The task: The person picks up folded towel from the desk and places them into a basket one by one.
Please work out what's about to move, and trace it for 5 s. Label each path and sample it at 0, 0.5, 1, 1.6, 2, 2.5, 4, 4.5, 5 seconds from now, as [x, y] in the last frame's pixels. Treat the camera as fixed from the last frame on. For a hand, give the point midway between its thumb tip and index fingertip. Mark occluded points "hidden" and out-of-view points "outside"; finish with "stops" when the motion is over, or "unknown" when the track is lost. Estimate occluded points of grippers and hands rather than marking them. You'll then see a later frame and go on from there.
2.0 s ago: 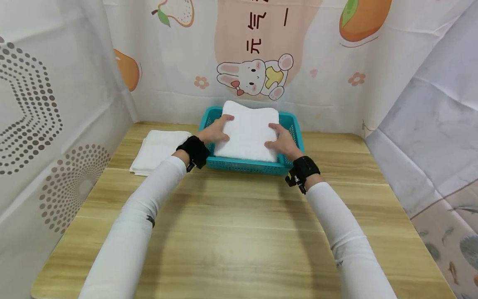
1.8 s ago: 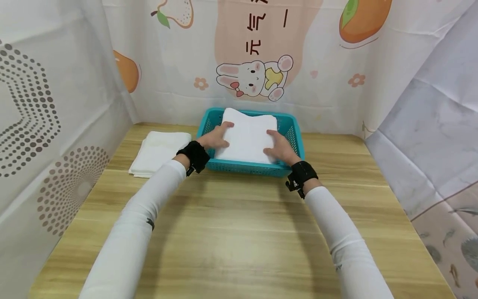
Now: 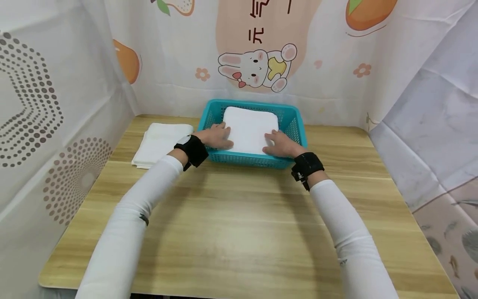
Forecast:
left hand: [236, 135] [241, 148] [243, 162] [238, 182] unknown
right hand: [269, 141] [264, 150] [261, 166] [255, 185] [251, 203] [253, 212] unknown

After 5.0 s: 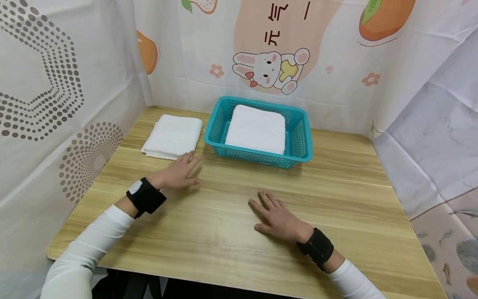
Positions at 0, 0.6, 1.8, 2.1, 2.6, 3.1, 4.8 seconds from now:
folded white towel: [173, 137] [173, 137] [173, 143] [173, 150] [174, 162] [178, 174] [212, 195]
left hand: [204, 168] [178, 133] [176, 145] [175, 152] [175, 164] [179, 177] [213, 198]

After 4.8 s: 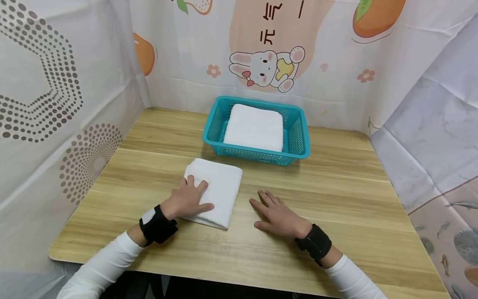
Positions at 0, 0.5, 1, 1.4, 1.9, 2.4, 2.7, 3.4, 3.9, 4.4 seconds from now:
folded white towel: [211, 193] [223, 195] [231, 196] [235, 197] [238, 197] [237, 199] [238, 201] [237, 201] [244, 177] [250, 148]
left hand: [212, 196] [224, 199] [229, 201] [225, 198] [223, 194] [224, 187] [228, 191] [229, 183] [235, 170] [244, 139]

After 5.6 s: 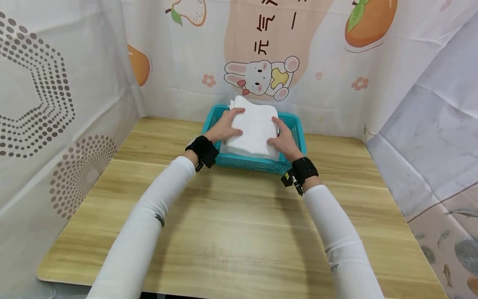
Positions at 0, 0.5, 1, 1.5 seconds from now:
left hand: [248, 119] [244, 125] [241, 128] [241, 131]
right hand: [276, 128] [274, 133] [272, 135] [270, 137]

